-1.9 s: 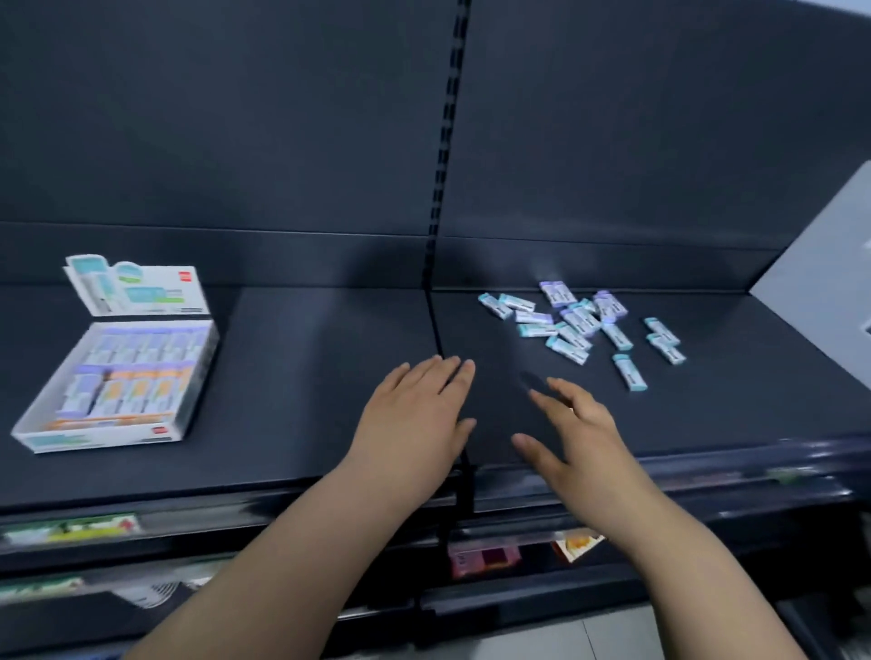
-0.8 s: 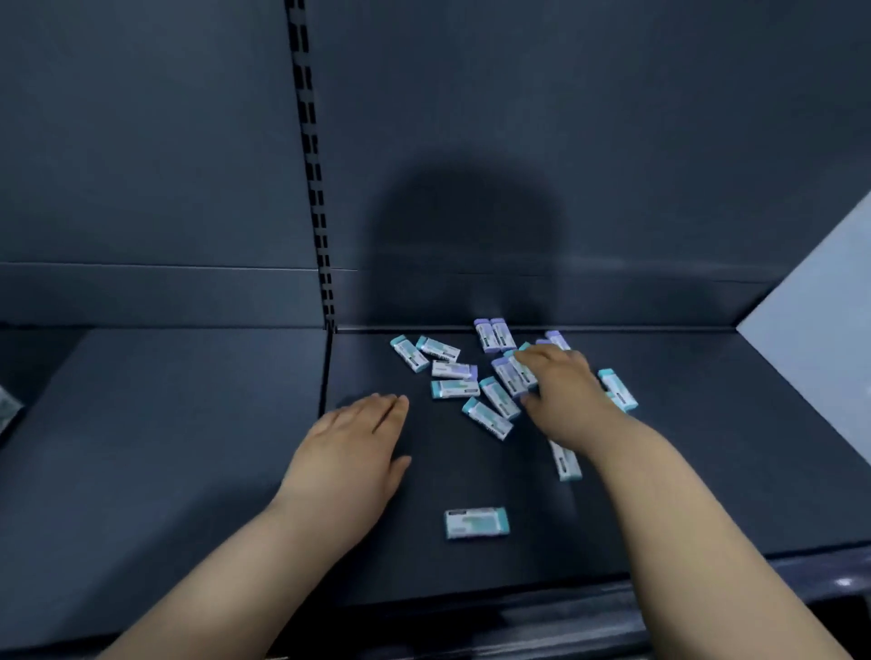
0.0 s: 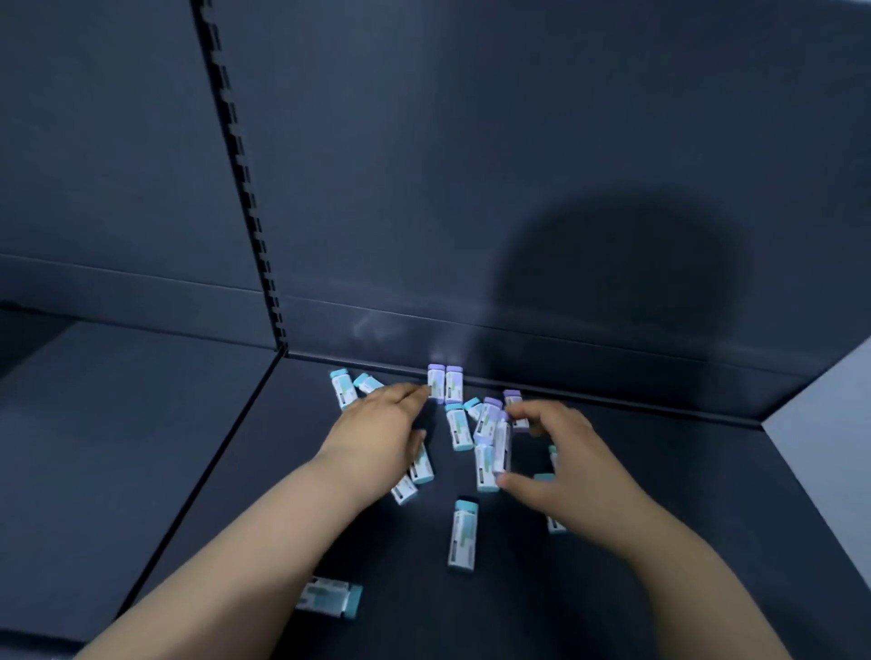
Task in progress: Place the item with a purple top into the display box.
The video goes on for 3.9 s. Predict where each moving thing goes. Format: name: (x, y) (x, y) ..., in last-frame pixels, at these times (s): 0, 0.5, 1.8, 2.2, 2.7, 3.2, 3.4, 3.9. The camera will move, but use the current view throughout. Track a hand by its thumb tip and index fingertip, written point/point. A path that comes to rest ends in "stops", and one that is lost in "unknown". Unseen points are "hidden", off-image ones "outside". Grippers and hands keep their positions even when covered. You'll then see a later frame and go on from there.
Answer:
purple-topped eraser: (502, 444) (533, 463) outside outside outside outside outside outside
purple-topped eraser: (435, 382) (433, 399) outside outside outside outside outside hidden
left hand: (425, 417)/(430, 364) (438, 422)/(440, 370) outside outside outside outside outside outside
right hand: (494, 479)/(499, 413) (521, 500)/(531, 435) outside outside outside outside outside outside

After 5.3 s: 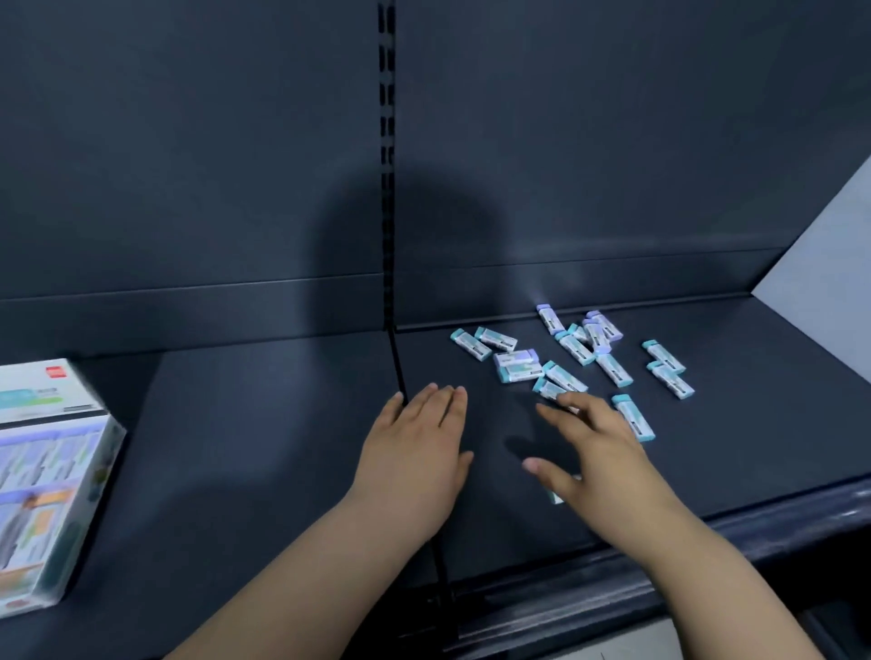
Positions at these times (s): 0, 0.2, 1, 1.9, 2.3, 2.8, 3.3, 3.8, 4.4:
purple-topped eraser: (516, 359) (516, 359) (545, 366) (515, 432) (518, 438) (514, 424) (396, 414) (216, 482) outside
purple-topped eraser: (550, 320) (550, 320) (550, 320) (549, 304) (553, 412) (560, 419) (418, 409) (233, 476) (39, 508)
left hand: (476, 436)/(466, 362) (489, 418)/(481, 353) (554, 395)/(540, 347) (529, 438)/(506, 422) (549, 452)/(516, 396) (528, 445)/(515, 385) (424, 441)/(400, 370) (242, 552)/(221, 458) (33, 568)/(26, 471)
right hand: (522, 461)/(533, 401) (556, 410)/(551, 373) (570, 355)/(576, 343) (563, 307)/(554, 293) (554, 397)/(533, 382) (573, 436)/(524, 397) (412, 439)/(395, 379) (217, 518)/(220, 438) (29, 557)/(55, 454)

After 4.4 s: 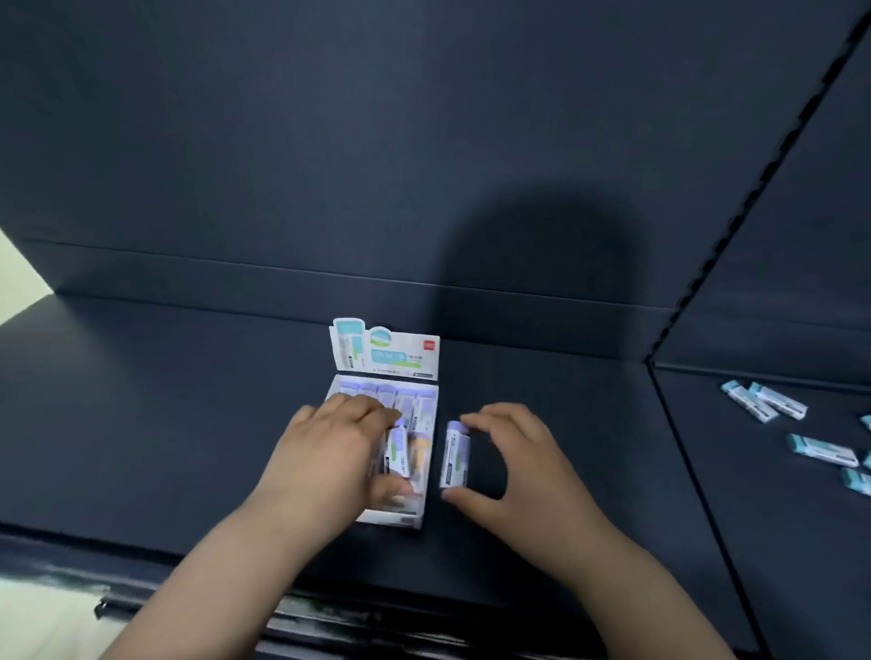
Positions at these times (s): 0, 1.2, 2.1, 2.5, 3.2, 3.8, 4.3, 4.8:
purple-topped eraser: (455, 455) hidden (414, 456) stops
purple-topped eraser: outside outside outside outside outside outside outside (716, 473)
purple-topped eraser: outside outside outside outside outside outside outside (629, 470)
left hand: (416, 496)/(404, 417) (418, 495)/(419, 435) (797, 578)/(766, 474) (799, 582)/(785, 490) outside outside outside (610, 479)/(592, 460)
right hand: (439, 490)/(449, 413) (406, 453)/(435, 389) (861, 558)/(844, 459) outside outside outside outside (709, 496)/(716, 472)

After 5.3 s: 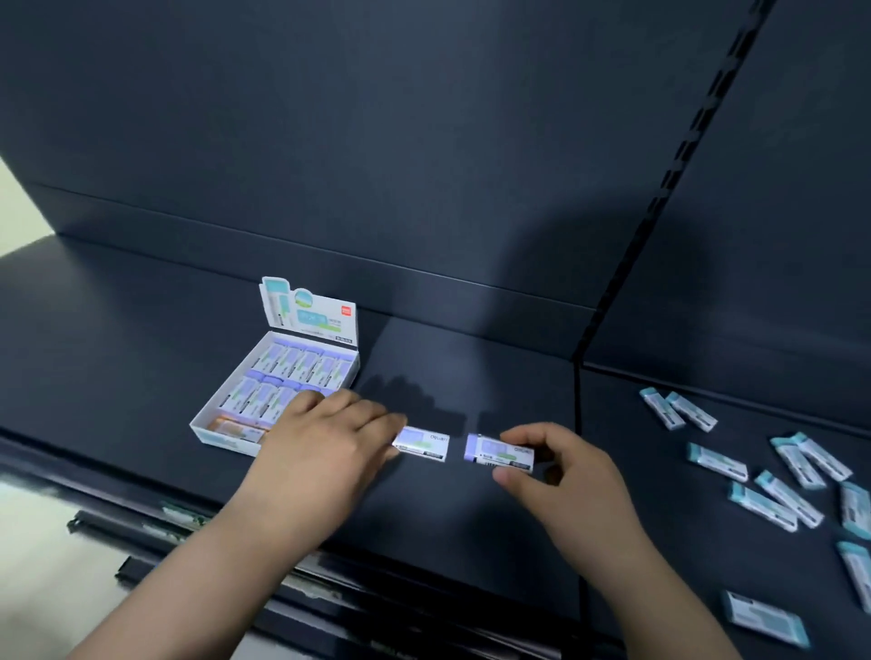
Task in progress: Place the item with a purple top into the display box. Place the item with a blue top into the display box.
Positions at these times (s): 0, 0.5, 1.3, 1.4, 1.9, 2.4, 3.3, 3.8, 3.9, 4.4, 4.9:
purple-topped eraser: (499, 453) (317, 415) (253, 436) (253, 436) (273, 437) (270, 438) (268, 435) (282, 436) stops
purple-topped eraser: (421, 442) (262, 412) (245, 430) (244, 430) (237, 428) (232, 427) stops
left hand: (390, 445)/(392, 428) (229, 415)/(244, 404) (174, 460)/(226, 455) (174, 454)/(229, 448) (166, 441)/(219, 451) (159, 442)/(221, 451) (159, 432)/(226, 434) (233, 433)/(234, 332) (230, 428)/(236, 331) (463, 465)/(464, 393) (746, 618)/(689, 516)
right hand: (495, 475)/(496, 449) (316, 430)/(311, 404) (245, 432)/(251, 437) (242, 427)/(252, 416) (266, 430)/(267, 423) (261, 416)/(271, 416) (232, 454)/(263, 439) (266, 452)/(312, 374) (256, 453)/(309, 372) (468, 482)/(533, 401) outside/(841, 501)

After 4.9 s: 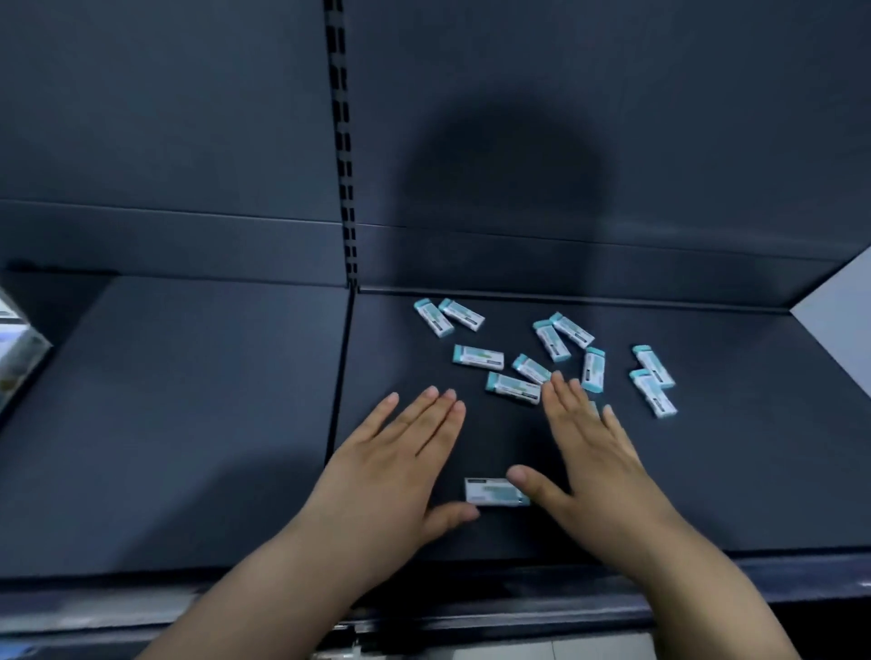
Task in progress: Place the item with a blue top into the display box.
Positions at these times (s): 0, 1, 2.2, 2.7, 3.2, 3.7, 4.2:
blue-topped eraser: (497, 493) (530, 451) outside outside outside outside outside
blue-topped eraser: (458, 431) (599, 425) outside outside outside outside outside
left hand: (473, 502)/(444, 418) (541, 467)/(517, 432) outside/(1, 341) outside outside (354, 408)/(355, 323) (592, 413)/(591, 364)
right hand: (532, 480)/(551, 367) (569, 439)/(581, 381) outside outside outside (368, 424)/(387, 332) (658, 420)/(652, 365)

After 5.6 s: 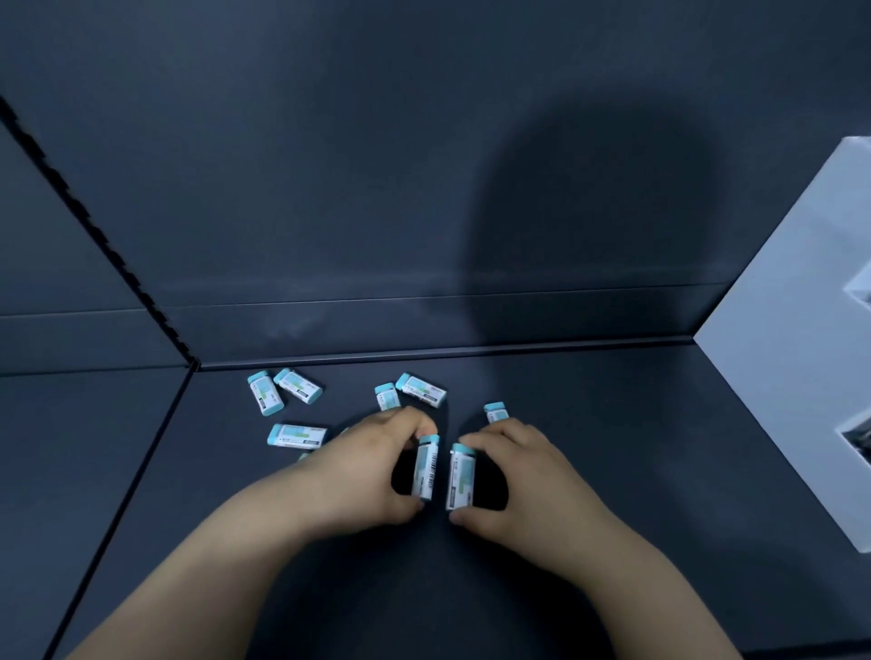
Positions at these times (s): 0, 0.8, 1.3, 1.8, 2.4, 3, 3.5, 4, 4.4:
blue-topped eraser: (425, 467) outside outside outside hidden hidden hidden hidden hidden
blue-topped eraser: (460, 478) outside outside outside outside outside outside outside hidden
left hand: (428, 496)/(441, 443) outside outside outside outside outside outside (52, 594)/(69, 470) (176, 524)/(192, 421)
right hand: (442, 507)/(445, 427) outside outside outside outside outside outside (84, 593)/(143, 476) (223, 510)/(267, 419)

